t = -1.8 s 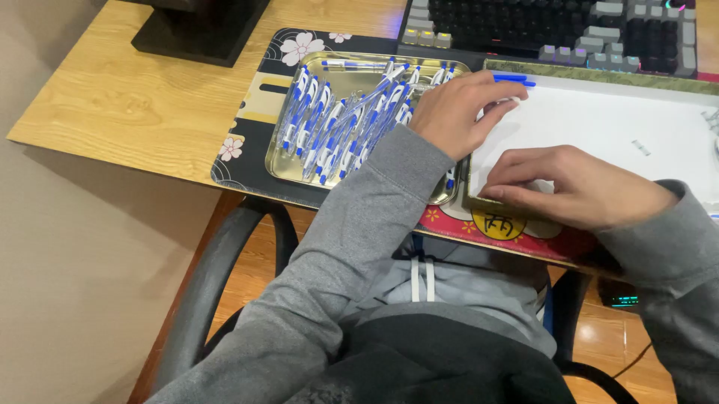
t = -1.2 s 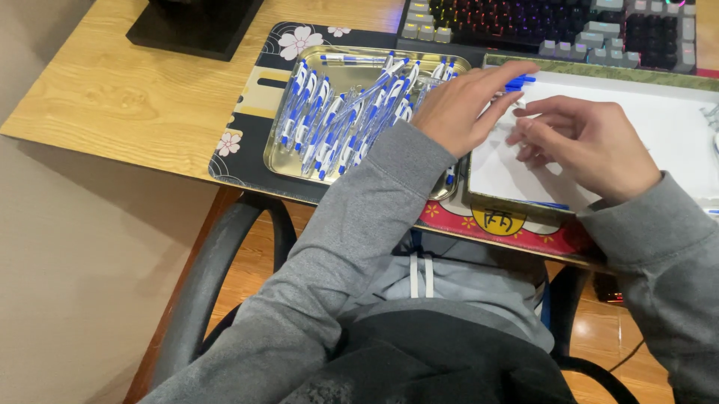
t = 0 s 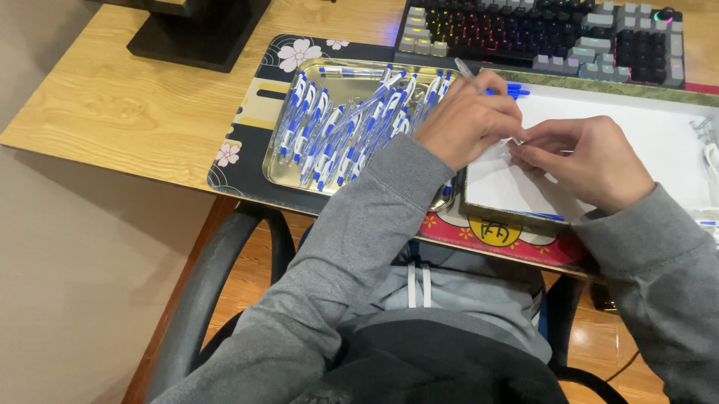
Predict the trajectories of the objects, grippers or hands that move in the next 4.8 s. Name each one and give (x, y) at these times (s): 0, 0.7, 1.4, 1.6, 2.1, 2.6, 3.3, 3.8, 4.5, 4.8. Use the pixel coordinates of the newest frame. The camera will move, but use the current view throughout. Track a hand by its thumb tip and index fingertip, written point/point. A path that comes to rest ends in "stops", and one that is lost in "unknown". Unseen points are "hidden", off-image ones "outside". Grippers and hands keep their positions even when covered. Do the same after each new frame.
clear pen barrel with white clip: (490, 105) (499, 118) (500, 122) (501, 122) (502, 122) (502, 123) (522, 125) (669, 155) (651, 207) hidden
left hand: (513, 137)/(526, 137) (510, 132)/(528, 129) (510, 132)/(524, 126) (510, 132)/(525, 124) (510, 130)/(524, 124) (511, 131)/(525, 125) (529, 136)/(526, 123) (521, 116)/(530, 114) (531, 127)/(541, 106) (528, 127)/(542, 108)
right hand: (515, 152)/(512, 149) (668, 112)/(654, 110) (673, 113)/(660, 111) (690, 105)/(692, 98) (666, 121)/(655, 129) (669, 124)/(662, 123) (530, 138)/(522, 112) (687, 138)/(672, 126) (654, 200)/(644, 185) (658, 196)/(655, 185)

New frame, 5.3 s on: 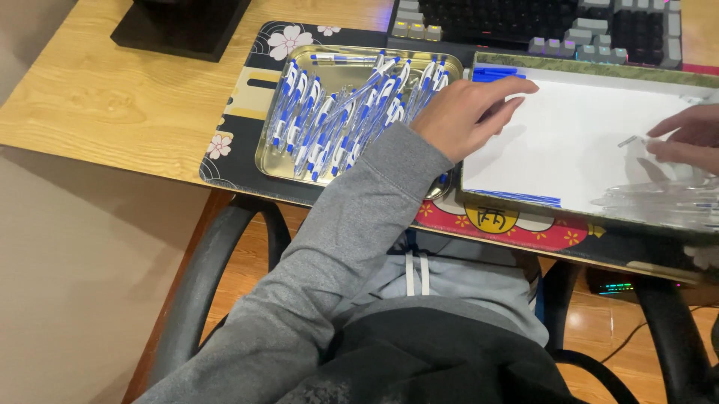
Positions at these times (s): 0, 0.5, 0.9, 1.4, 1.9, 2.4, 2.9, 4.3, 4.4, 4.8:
left hand: (515, 105)/(536, 91) (512, 104)/(530, 98) (510, 104)/(528, 99) (511, 103)/(527, 100) (510, 106)/(526, 103) (512, 105)/(530, 101) (513, 103)/(532, 93) (449, 95)/(437, 105) (451, 99)/(433, 109) (455, 95)/(432, 109)
right hand: (643, 150)/(648, 138) (633, 136)/(637, 132) (662, 110)/(664, 106) (665, 98)/(649, 110) (664, 95)/(637, 105) (556, 96)/(543, 102) (532, 125)/(509, 105) (523, 130)/(510, 113) stops

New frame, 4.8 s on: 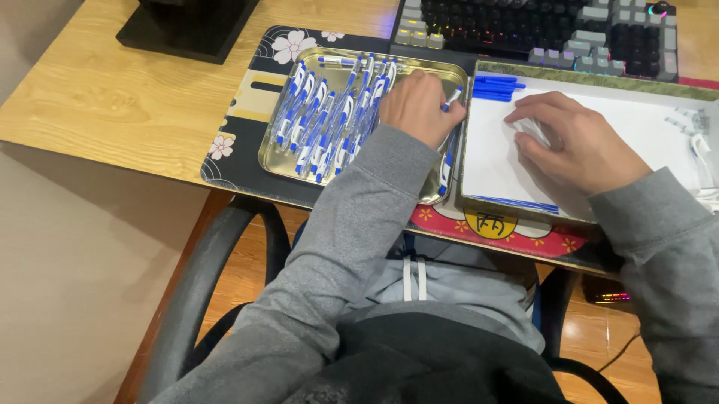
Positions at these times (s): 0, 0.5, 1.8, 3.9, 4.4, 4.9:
clear retractable pen with white clip: (448, 103) (474, 74) (509, 108) (538, 122) (527, 115) (537, 117)
blue pen plunger: hidden (501, 47) hidden (586, 120) (574, 113) (582, 116)
left hand: (456, 105)/(433, 117) (483, 65)/(484, 65) (516, 114)/(547, 112) (525, 123)/(554, 119) stops
right hand: (522, 139)/(510, 122) (530, 126)/(512, 119) (557, 114)/(538, 125) outside unknown

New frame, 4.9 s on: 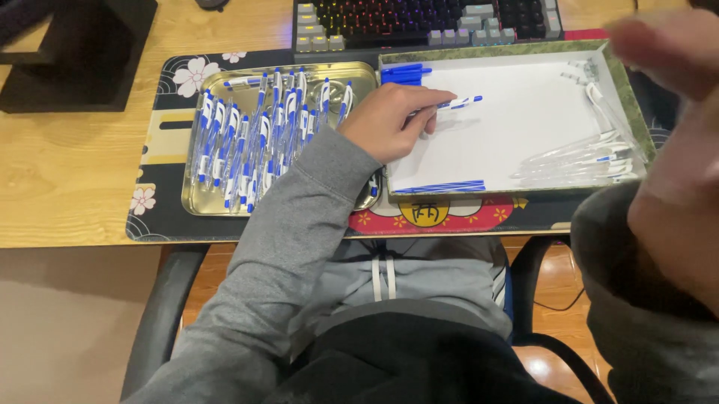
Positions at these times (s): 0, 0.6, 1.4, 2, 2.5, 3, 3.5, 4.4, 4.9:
clear retractable pen with white clip: (439, 107) (422, 93) (424, 90) (428, 92) (433, 83) (422, 89) (410, 89) (406, 92) (397, 85)
blue pen plunger: (477, 99) (469, 88) (458, 72) (467, 71) (475, 69) (467, 62) (453, 72) (444, 80) (442, 70)
left hand: (427, 111)/(453, 101) (427, 95)/(448, 90) (426, 95)/(440, 101) (426, 94)/(447, 82) (422, 90)/(446, 75) (437, 95)/(426, 99) (435, 83)/(430, 90) (433, 86)/(439, 78) (423, 77)/(423, 79)

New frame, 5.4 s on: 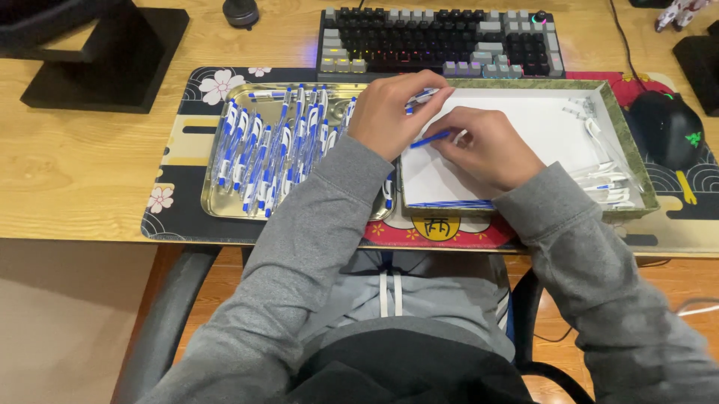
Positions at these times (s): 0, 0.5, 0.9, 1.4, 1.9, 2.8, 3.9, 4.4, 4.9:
clear retractable pen with white clip: (421, 99) (418, 97) (414, 93) (414, 94) (411, 102) (414, 82) (441, 118) (435, 121) (428, 115)
left hand: (446, 89)/(445, 98) (441, 88)/(441, 94) (438, 85)/(445, 83) (439, 86)/(445, 82) (430, 82)/(443, 79) (450, 113)/(454, 113) (458, 123)/(467, 111) (458, 125)/(455, 117) (448, 111)/(451, 105)
right hand: (437, 142)/(425, 139) (427, 129)/(435, 128) (425, 112)/(414, 111) (422, 110)/(418, 104) (428, 104)/(419, 101) (459, 117)/(452, 120) (463, 122)/(458, 137) (462, 120)/(459, 143) (458, 145)/(433, 119)

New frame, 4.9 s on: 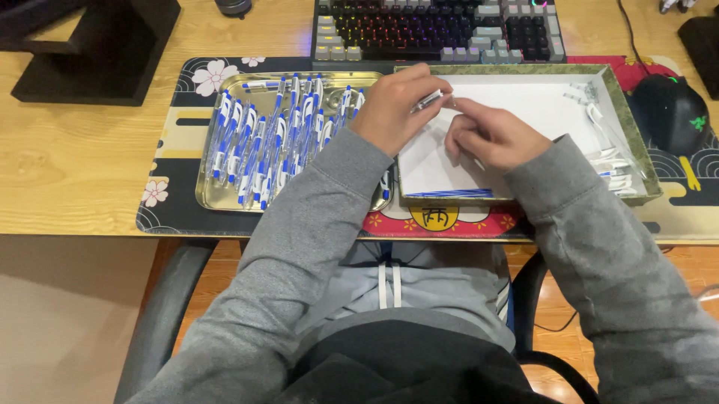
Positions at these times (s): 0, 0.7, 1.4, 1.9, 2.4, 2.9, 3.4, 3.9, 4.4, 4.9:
clear retractable pen with white clip: (426, 102) (423, 96) (425, 100) (424, 100) (428, 104) (426, 98) (416, 88) stops
blue ink refill: hidden (470, 182) (470, 182) (470, 182) (470, 182) (470, 182) (465, 186) (459, 191) (453, 195) (430, 188)
left hand: (446, 98)/(450, 92) (448, 87)/(451, 80) (452, 91)/(454, 84) (450, 93)/(452, 85) (454, 96)/(455, 90) (449, 90)/(455, 85) (438, 78)/(441, 77) (442, 81)/(443, 82) stops
right hand: (457, 133)/(431, 107) (484, 79)/(479, 48) (497, 74)/(494, 44) (502, 68)/(494, 54) (507, 71)/(503, 54) (500, 64)/(501, 57) (447, 193)/(442, 195) (443, 198)/(434, 205) (443, 219)/(410, 199) (466, 213)/(443, 192)

